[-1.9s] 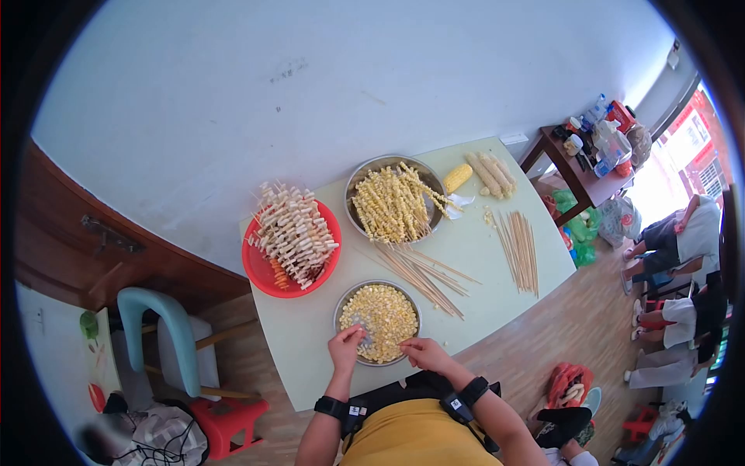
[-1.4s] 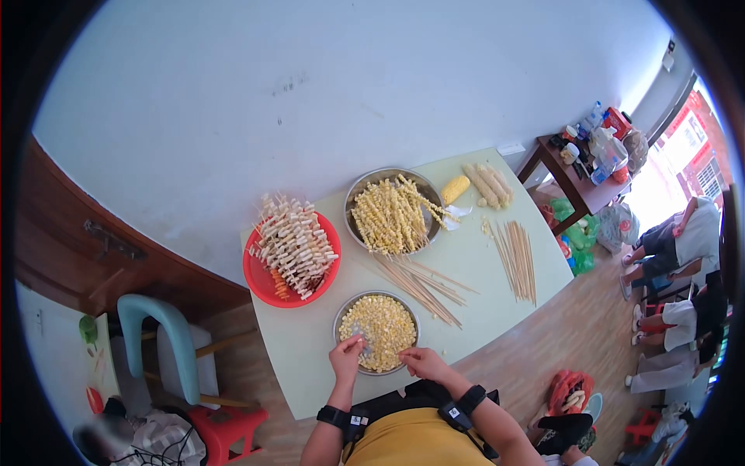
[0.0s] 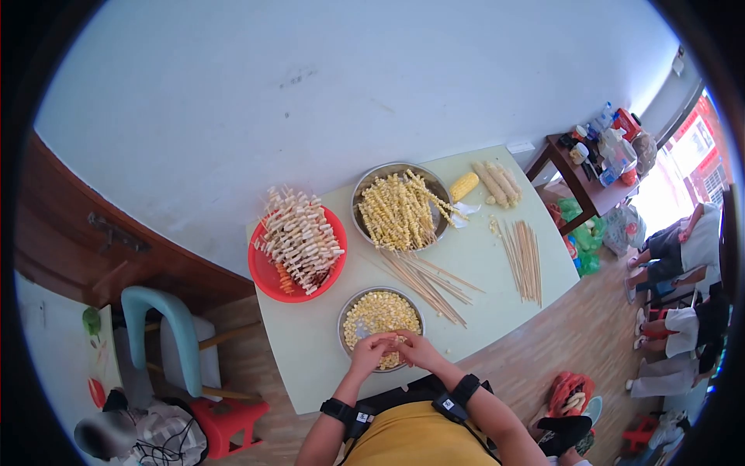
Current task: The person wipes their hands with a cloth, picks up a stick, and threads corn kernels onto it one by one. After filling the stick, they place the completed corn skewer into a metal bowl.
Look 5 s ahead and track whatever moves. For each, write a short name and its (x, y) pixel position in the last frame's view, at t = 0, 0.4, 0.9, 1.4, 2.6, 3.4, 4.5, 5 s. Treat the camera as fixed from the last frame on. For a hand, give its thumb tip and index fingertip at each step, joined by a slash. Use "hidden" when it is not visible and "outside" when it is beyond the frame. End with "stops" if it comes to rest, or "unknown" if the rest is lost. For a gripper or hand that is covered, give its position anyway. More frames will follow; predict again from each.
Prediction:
bamboo skewer with corn kernels: (398, 339) (412, 347) (396, 349) (387, 350) (389, 345) (390, 347) (391, 347) (381, 356)
left hand: (385, 344)/(392, 338) (384, 332)/(384, 328) (379, 341)/(379, 336) (370, 341)/(371, 337) (374, 335)/(375, 332) (373, 338)/(376, 335) (385, 346)/(386, 350) (365, 348)/(365, 354)
right hand: (395, 342)/(394, 338) (413, 349)/(411, 353) (400, 353)/(395, 353) (393, 355)/(387, 356) (394, 349)/(389, 350) (393, 351)/(389, 356) (388, 351)/(390, 348) (387, 363)/(382, 343)

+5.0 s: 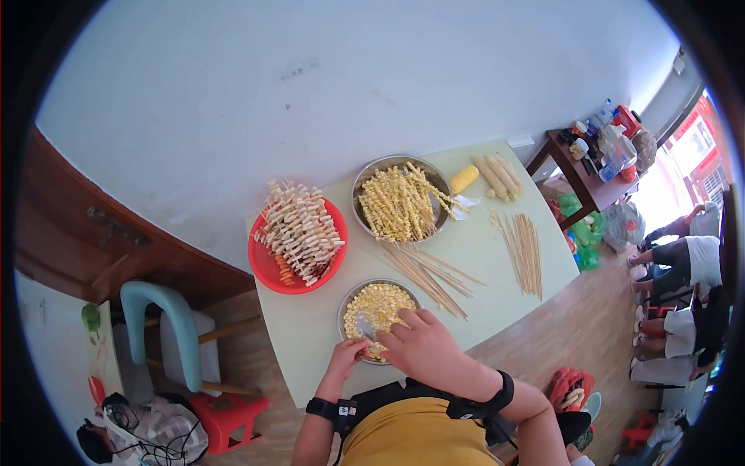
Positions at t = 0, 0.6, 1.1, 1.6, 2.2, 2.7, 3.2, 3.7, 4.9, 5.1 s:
bamboo skewer with corn kernels: (382, 348) (394, 355) (395, 354) (395, 355) (395, 354) (393, 335) (404, 334) (384, 336) (380, 344) (381, 346)
left hand: (365, 340)/(366, 346) (370, 342)/(369, 349) (368, 342)/(368, 348) (366, 344)/(366, 349) (366, 345)/(368, 349) (379, 333)/(383, 336) (367, 324)/(366, 321) (364, 327)/(366, 326) (356, 338)/(359, 337) (364, 345)/(367, 345)
right hand: (388, 353)/(383, 333) (418, 449)/(401, 416) (403, 456)/(398, 441) outside/(395, 454) (385, 437)/(374, 418) (398, 341)/(395, 331) (410, 336)/(405, 333) (393, 342)/(387, 336) (385, 347)/(381, 346) (385, 352)/(387, 354)

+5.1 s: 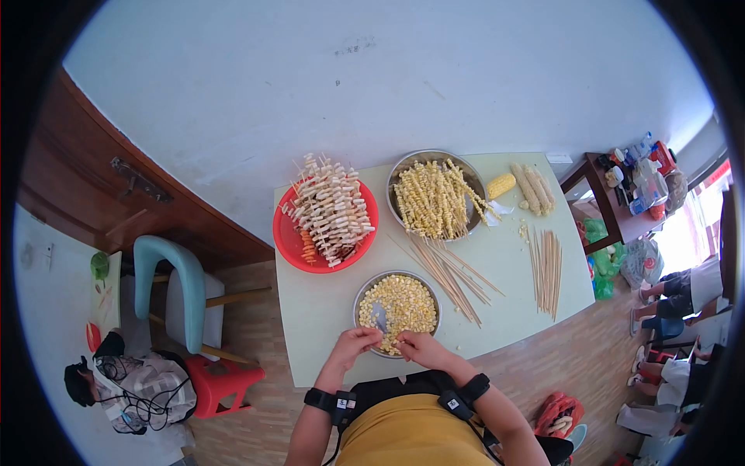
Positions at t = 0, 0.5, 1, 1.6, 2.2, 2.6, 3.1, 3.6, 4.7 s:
bamboo skewer with corn kernels: (395, 339) (414, 334) (418, 339) (401, 338) (400, 338) (402, 336) (417, 338) (402, 339) (407, 334)
left hand: (378, 336)/(380, 336) (369, 328)/(370, 324) (386, 339)/(385, 335) (385, 333)/(387, 328) (386, 334)/(386, 328) (384, 335)/(384, 328) (393, 338)/(391, 334) (386, 332)/(386, 330) (396, 333)/(399, 327)
right hand: (398, 347)/(399, 349) (418, 340)/(414, 330) (421, 345)/(418, 337) (407, 346)/(403, 340) (406, 346)/(401, 340) (409, 344)/(405, 338) (417, 343)/(416, 337) (408, 347)/(406, 342) (410, 342)/(407, 339)

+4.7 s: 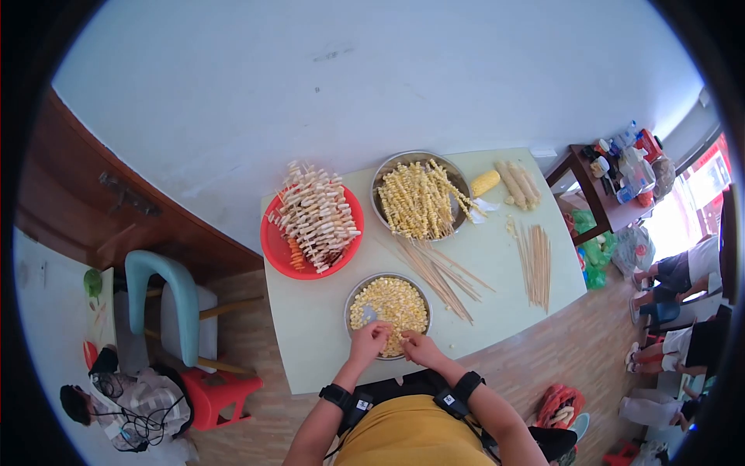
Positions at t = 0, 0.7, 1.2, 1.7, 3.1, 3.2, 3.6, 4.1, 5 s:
bamboo skewer with corn kernels: (399, 336) (409, 334) (392, 335) (391, 336) (394, 338) (397, 338) (413, 332) (415, 333) (399, 337)
left hand: (388, 335)/(390, 329) (390, 325)/(383, 324) (379, 331)/(375, 329) (379, 333)/(376, 331) (385, 336)/(384, 333) (391, 339)/(389, 335) (381, 329)/(380, 324) (394, 329)/(392, 325) (387, 332)/(385, 329)
right hand: (402, 343)/(400, 340) (411, 341)/(409, 335) (399, 345)/(390, 332) (397, 345)/(389, 332) (398, 344)/(391, 333) (399, 342)/(394, 330) (416, 339)/(412, 325) (416, 342)/(411, 329) (405, 346)/(399, 333)

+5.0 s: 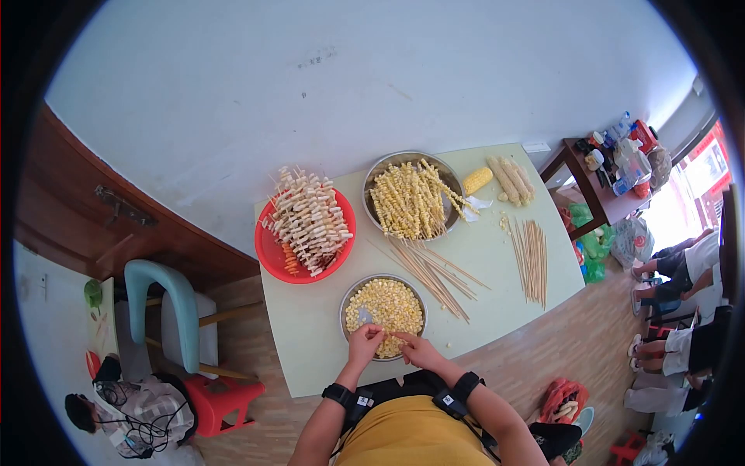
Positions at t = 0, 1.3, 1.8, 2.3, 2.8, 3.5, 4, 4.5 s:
left hand: (382, 333)/(381, 331) (364, 325)/(362, 321) (358, 319)/(357, 317) (375, 330)/(373, 330) (371, 329)/(371, 327) (373, 334)/(373, 331) (373, 333)/(375, 328) (380, 337)/(383, 332)

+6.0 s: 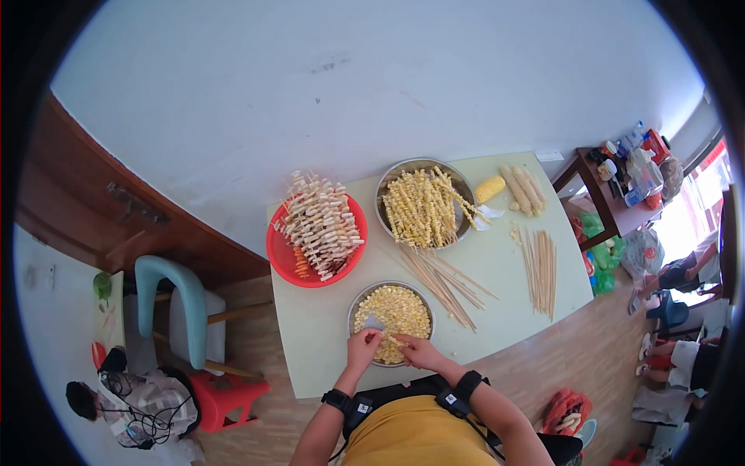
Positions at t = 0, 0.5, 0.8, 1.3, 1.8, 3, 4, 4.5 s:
bamboo skewer with corn kernels: (393, 339) (393, 344) (393, 345) (393, 345) (409, 342) (390, 344) (392, 345) (404, 345)
right hand: (401, 349)/(394, 337) (400, 352)/(393, 341) (400, 353)/(392, 342) (399, 354)/(393, 343) (411, 349)/(410, 342) (395, 354)/(390, 341) (397, 354)/(392, 341) (405, 353)/(404, 342)

